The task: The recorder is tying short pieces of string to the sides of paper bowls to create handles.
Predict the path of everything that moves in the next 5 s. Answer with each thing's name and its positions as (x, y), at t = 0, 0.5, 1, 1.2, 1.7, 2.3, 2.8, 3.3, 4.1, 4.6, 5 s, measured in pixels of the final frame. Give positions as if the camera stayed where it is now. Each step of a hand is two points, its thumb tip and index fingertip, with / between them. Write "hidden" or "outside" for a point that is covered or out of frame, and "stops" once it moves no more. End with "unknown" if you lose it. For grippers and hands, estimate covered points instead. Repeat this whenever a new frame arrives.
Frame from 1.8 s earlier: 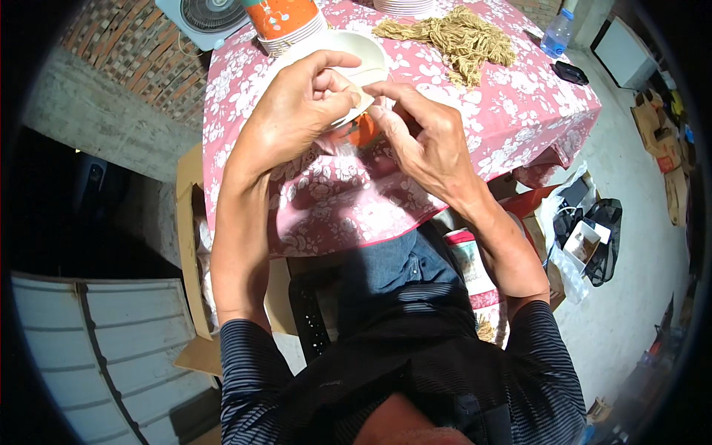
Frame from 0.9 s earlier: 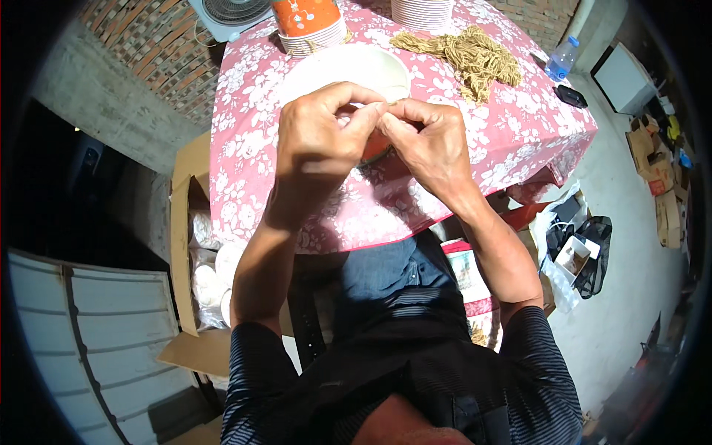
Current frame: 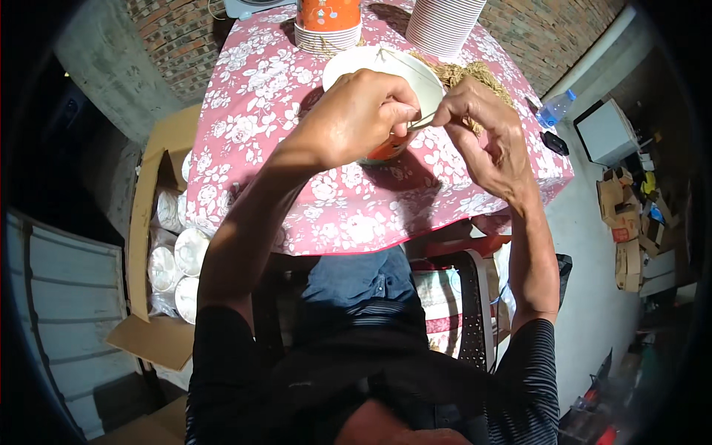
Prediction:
orange paper bowl: (385, 102) (388, 105) (393, 101) (400, 105) (404, 98) (412, 104) (410, 116) (411, 115) (416, 122) stops
short piece of tan string: (423, 111) (433, 113) (434, 104) (443, 119) (432, 127) (434, 98) (434, 111) (434, 101) (445, 116) (448, 119) (440, 140)
left hand: (412, 115)/(407, 120) (427, 121)/(416, 124) (429, 116)/(423, 120) (430, 107)/(428, 103) (434, 143)/(436, 128) (432, 128)/(431, 128) (422, 130)/(416, 129) (420, 135)/(416, 135) (430, 141)/(419, 141) (428, 147)/(420, 144) (404, 152)/(399, 148)
right hand: (456, 119)/(447, 115) (456, 113)/(449, 109) (429, 133)/(436, 120) (435, 137)/(440, 129) (443, 137)/(446, 138) (436, 136)/(432, 135) (438, 148)/(434, 148) (439, 147)/(441, 145) (434, 156)/(447, 148) (443, 160)/(448, 155) (461, 146)/(460, 149)

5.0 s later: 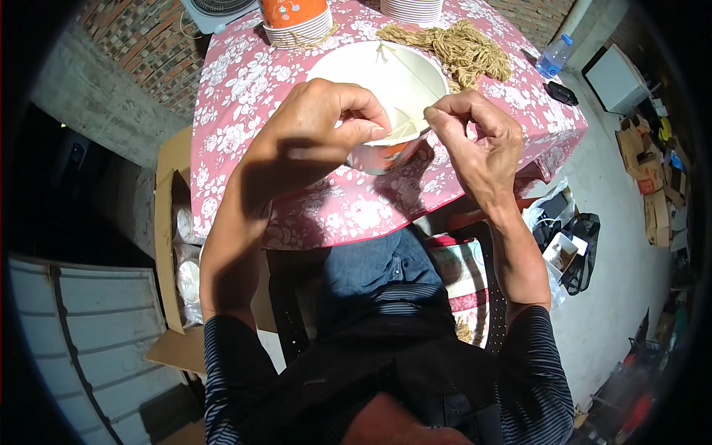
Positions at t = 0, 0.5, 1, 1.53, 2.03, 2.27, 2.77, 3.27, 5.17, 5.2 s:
orange paper bowl: (380, 102) (378, 105) (370, 103) outside outside (294, 1) stops
orange paper bowl: hidden hidden hidden outside outside outside outside hidden (332, 81) (332, 81)
short piece of tan string: (414, 109) (424, 113) (380, 88) (323, 50) (294, 35) (293, 36) hidden hidden hidden hidden
left hand: (377, 130)/(374, 127) (405, 128)/(400, 128) (342, 74)/(342, 71) outside outside outside outside outside (442, 163)/(438, 175) (437, 166)/(432, 178)
right hand: (438, 111)/(439, 115) (441, 101)/(445, 101) (431, 113)/(446, 100) outside outside outside outside unknown

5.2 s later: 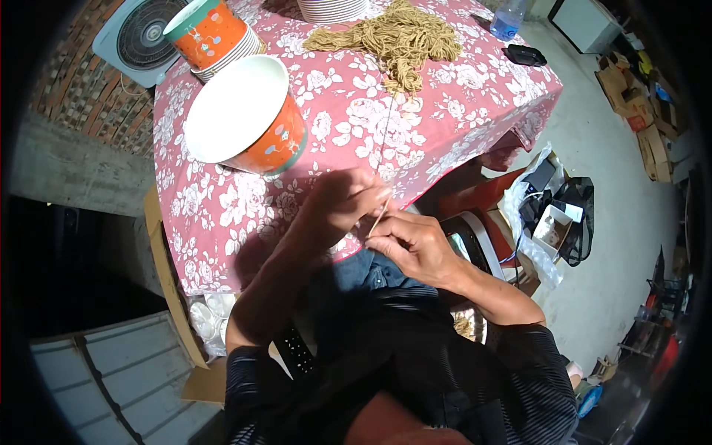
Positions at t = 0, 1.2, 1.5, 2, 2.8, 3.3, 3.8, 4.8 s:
orange paper bowl: (247, 117) (247, 117) (247, 117) (247, 117) (243, 119) (255, 147) (250, 174) (249, 194)
short piece of tan string: (380, 184) (353, 199) (356, 202) (364, 192) (375, 152) (289, 145) (251, 97) (254, 122)
left hand: (383, 189)/(383, 200) (349, 232)/(348, 209) (341, 227)/(344, 211) (331, 234)/(325, 224) (268, 131)/(257, 113) (207, 148)/(219, 131) (189, 184)/(205, 176) (201, 184)/(196, 167)
right hand: (375, 237)/(378, 235) (351, 207)/(347, 206) (358, 202)/(354, 200) (338, 243)/(327, 226) (358, 180)/(361, 192) (298, 150)/(301, 153) (251, 102)/(259, 107) (257, 129)/(262, 129)

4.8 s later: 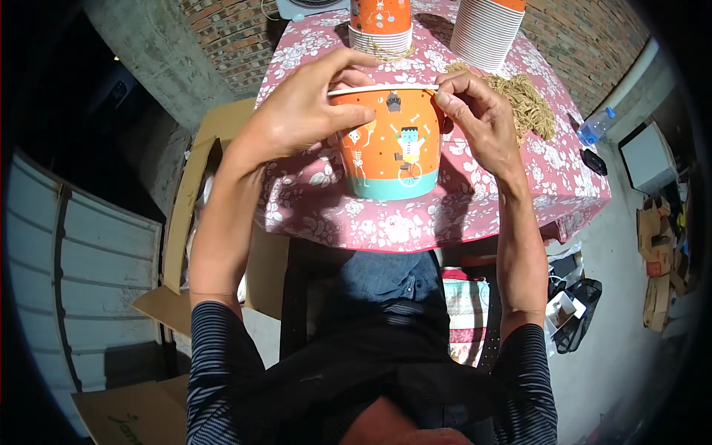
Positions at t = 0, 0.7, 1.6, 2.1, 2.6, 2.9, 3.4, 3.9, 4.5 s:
orange paper bowl: (388, 139) (407, 108) (410, 103) (414, 103) (415, 104) (413, 102) (433, 116) (423, 115) (434, 116)
short piece of tan string: (437, 91) (433, 140) (434, 142) (438, 145) (444, 142) (444, 142) (433, 124) (446, 132) (477, 149)
left hand: (375, 101)/(370, 88) (411, 145)/(401, 109) (418, 155)/(424, 114) (426, 157)/(442, 122) (432, 136)/(440, 136) (437, 135)/(431, 138) (418, 104)/(419, 111) (442, 140)/(433, 130) (471, 137)/(472, 129)
right hand: (440, 97)/(437, 100) (436, 147)/(438, 147) (439, 149)/(444, 149) (445, 149)/(447, 148) (446, 151)/(449, 152) (445, 151)/(448, 154) (447, 146)/(441, 133) (441, 145)/(435, 144) (440, 175)/(448, 144)

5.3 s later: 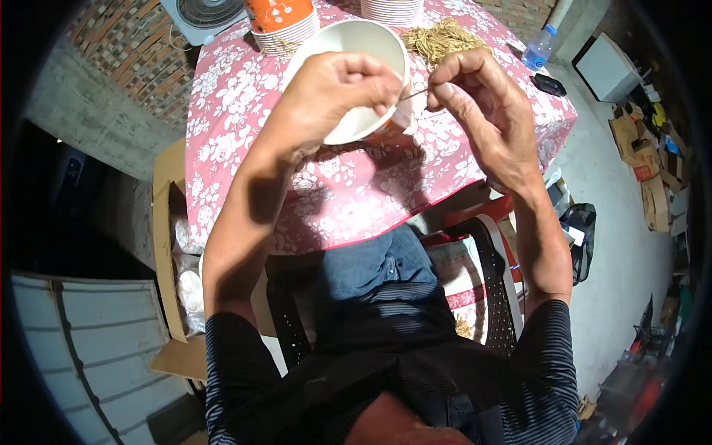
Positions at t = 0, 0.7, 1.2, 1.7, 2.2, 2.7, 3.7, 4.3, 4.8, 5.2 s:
orange paper bowl: (350, 83) (364, 108) (382, 108) (369, 97) (355, 97) (360, 94) (358, 94) (363, 101) (360, 101) (355, 103)
short piece of tan string: (416, 95) (404, 81) (418, 76) (419, 92) (405, 102) (411, 117) (407, 118) (406, 121) (406, 117) (413, 109)
left hand: (398, 88)/(399, 88) (387, 48)/(388, 49) (414, 72)/(411, 75) (405, 70)/(398, 71) (404, 101)/(406, 72) (409, 122)/(409, 101) (398, 109)/(394, 110) (393, 109)/(393, 107) (395, 113)/(390, 112) (407, 101)/(406, 106)
right hand: (438, 90)/(436, 81) (428, 71)/(416, 70) (447, 66)/(429, 71) (428, 87)/(432, 89) (414, 112)/(418, 121) (421, 102)/(417, 126) (413, 122)/(406, 127) (415, 122)/(410, 124) (415, 114)/(409, 117) (417, 113)/(418, 105)

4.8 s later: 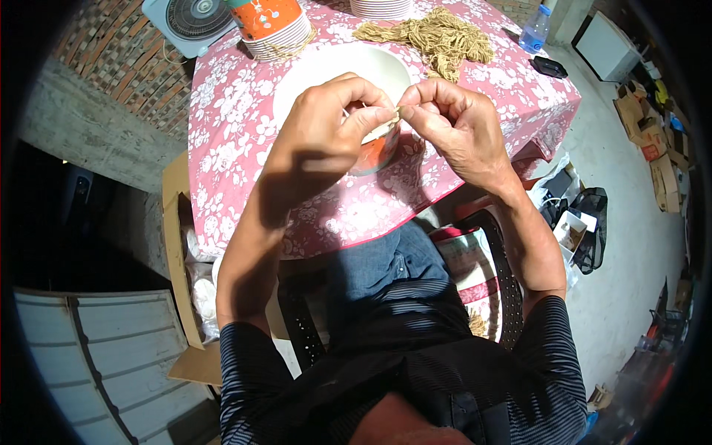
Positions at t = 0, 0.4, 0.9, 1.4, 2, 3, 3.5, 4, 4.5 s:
orange paper bowl: (345, 102) (339, 105) (339, 104) (335, 95) (342, 95) (341, 98) (296, 121) stops
short piece of tan string: (398, 113) (405, 104) (411, 101) (424, 96) (413, 115) (471, 61) (446, 61) (400, 52) (364, 124)
left hand: (386, 110)/(382, 109) (396, 97)/(398, 101) (401, 93)/(400, 94) (386, 100)/(387, 103) (395, 118)/(395, 110) (320, 123)/(340, 103) (221, 94)/(242, 70) (396, 82)/(394, 75) (386, 97)/(369, 79)
right hand: (407, 109)/(402, 113) (409, 108)/(410, 100) (419, 101)/(426, 98) (434, 89)/(438, 94) (429, 114)/(436, 112) (456, 23)/(461, 31) (457, 34)/(434, 29) (416, 17)/(387, 12) (407, 82)/(380, 57)

